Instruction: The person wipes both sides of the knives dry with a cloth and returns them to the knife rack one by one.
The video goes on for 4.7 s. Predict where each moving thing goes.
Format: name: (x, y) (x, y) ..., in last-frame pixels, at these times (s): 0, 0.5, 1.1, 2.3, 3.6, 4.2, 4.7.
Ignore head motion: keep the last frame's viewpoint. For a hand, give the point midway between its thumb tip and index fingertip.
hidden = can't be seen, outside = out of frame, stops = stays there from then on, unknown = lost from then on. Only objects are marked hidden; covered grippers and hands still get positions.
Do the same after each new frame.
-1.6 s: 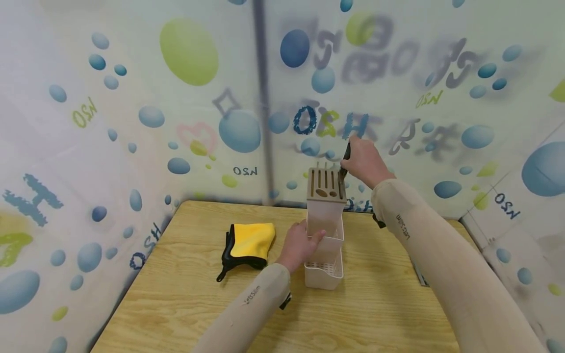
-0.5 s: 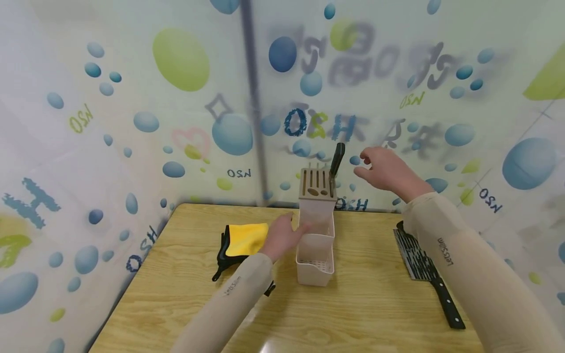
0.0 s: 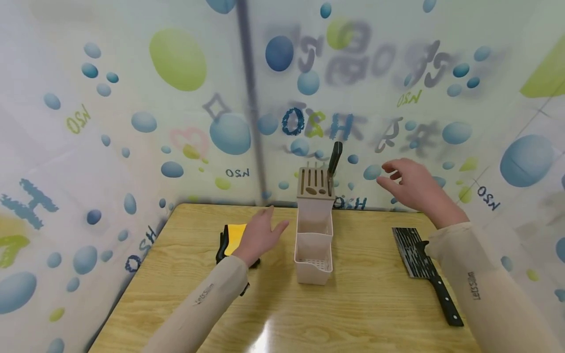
yellow and black cloth: (234, 240) (234, 240) (252, 237) (247, 239) stops
left hand: (275, 214) (254, 220) (244, 232) (245, 242) (247, 247) stops
right hand: (375, 173) (397, 193) (405, 234) (425, 272) unknown

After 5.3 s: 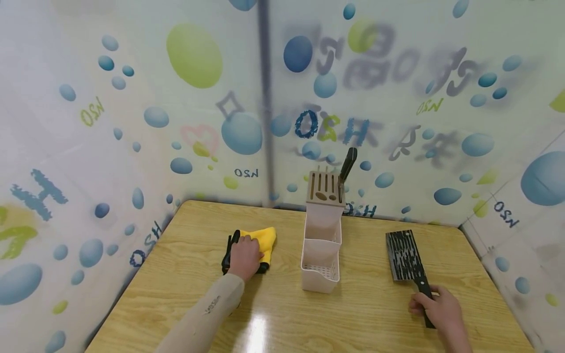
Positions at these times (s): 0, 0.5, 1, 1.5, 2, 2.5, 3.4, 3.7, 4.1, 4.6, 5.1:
yellow and black cloth: (258, 244) (258, 244) (259, 242) (260, 237) (265, 225) (280, 215) (304, 205) (307, 203) stops
black striped cleaver: (410, 267) (388, 257) (384, 247) (380, 239) (375, 234) (369, 233) (342, 239) (339, 240) (339, 240) stops
left hand: (255, 253) (254, 251) (253, 249) (252, 241) (256, 227) (273, 216) (298, 205) (302, 204) stops
right hand: (415, 291) (397, 279) (391, 271) (388, 266) (388, 264) (385, 267) (360, 270) (356, 271) (354, 270) stops

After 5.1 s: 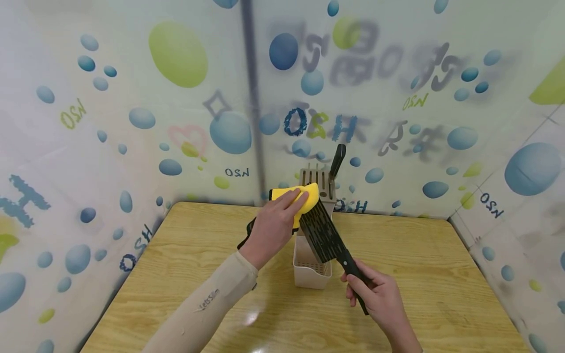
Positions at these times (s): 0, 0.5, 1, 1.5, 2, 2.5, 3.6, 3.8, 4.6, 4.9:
yellow and black cloth: (298, 202) (297, 200) (297, 199) (296, 201) (298, 202) (300, 204) (306, 213) (306, 214) (308, 212) (311, 212)
black striped cleaver: (326, 238) (325, 237) (324, 236) (323, 233) (322, 231) (322, 228) (322, 228) (323, 229) (316, 193) (319, 192)
left hand: (296, 203) (294, 200) (294, 200) (296, 202) (298, 207) (301, 210) (310, 223) (310, 225) (314, 224) (316, 225)
right hand: (342, 265) (341, 265) (339, 264) (337, 261) (336, 257) (335, 252) (333, 246) (332, 244) (332, 234) (335, 232)

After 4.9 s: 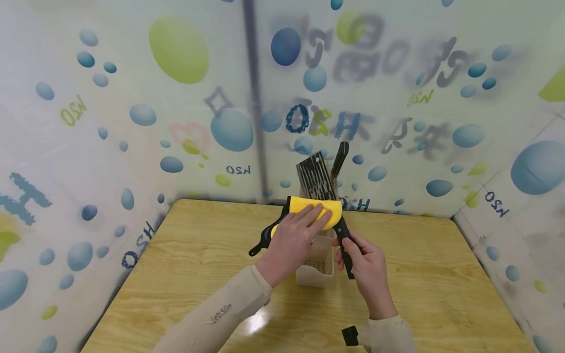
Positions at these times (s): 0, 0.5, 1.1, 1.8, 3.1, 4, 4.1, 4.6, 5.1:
yellow and black cloth: (313, 211) (309, 213) (307, 205) (303, 201) (292, 195) (287, 190) (286, 190) (280, 188) (278, 186)
black striped cleaver: (321, 190) (323, 192) (331, 220) (328, 217) (322, 217) (319, 219) (318, 218) (314, 221) (312, 220)
left hand: (318, 224) (313, 225) (311, 214) (305, 207) (296, 200) (289, 195) (288, 193) (282, 190) (280, 189)
right hand: (337, 231) (339, 234) (343, 240) (342, 241) (338, 244) (335, 245) (335, 246) (331, 247) (329, 248)

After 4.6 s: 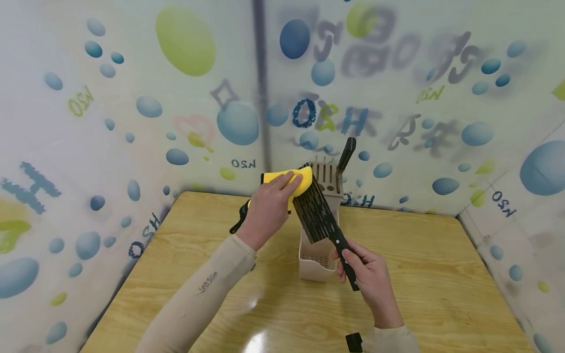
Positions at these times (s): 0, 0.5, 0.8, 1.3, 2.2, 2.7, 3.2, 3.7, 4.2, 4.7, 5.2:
yellow and black cloth: (286, 183) (284, 182) (286, 185) (292, 192) (302, 202) (305, 205) (307, 209) (308, 211) (310, 214) (314, 216) (317, 219)
black striped cleaver: (319, 217) (317, 216) (315, 216) (317, 214) (320, 217) (312, 186) (313, 187) (315, 189) (316, 191) (320, 191) (323, 194)
left hand: (288, 186) (286, 184) (289, 190) (297, 197) (307, 213) (311, 219) (314, 223) (315, 225) (316, 229) (321, 230) (323, 233)
right hand: (335, 243) (333, 244) (332, 243) (332, 239) (330, 232) (330, 230) (333, 228) (332, 225) (334, 224) (339, 222) (340, 222)

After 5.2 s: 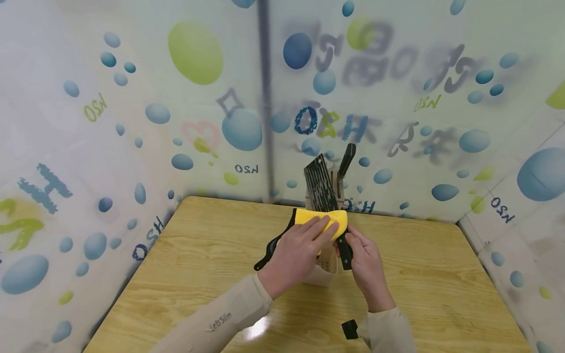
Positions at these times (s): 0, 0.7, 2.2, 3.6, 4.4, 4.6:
yellow and black cloth: (318, 222) (313, 215) (290, 190) (300, 206) (305, 212) (305, 211)
black striped cleaver: (324, 197) (318, 194) (313, 217) (317, 221) (310, 192) (308, 192)
left hand: (324, 235) (318, 228) (292, 194) (304, 215) (310, 223) (309, 224)
right hand: (340, 225) (335, 230) (331, 243) (332, 238) stops

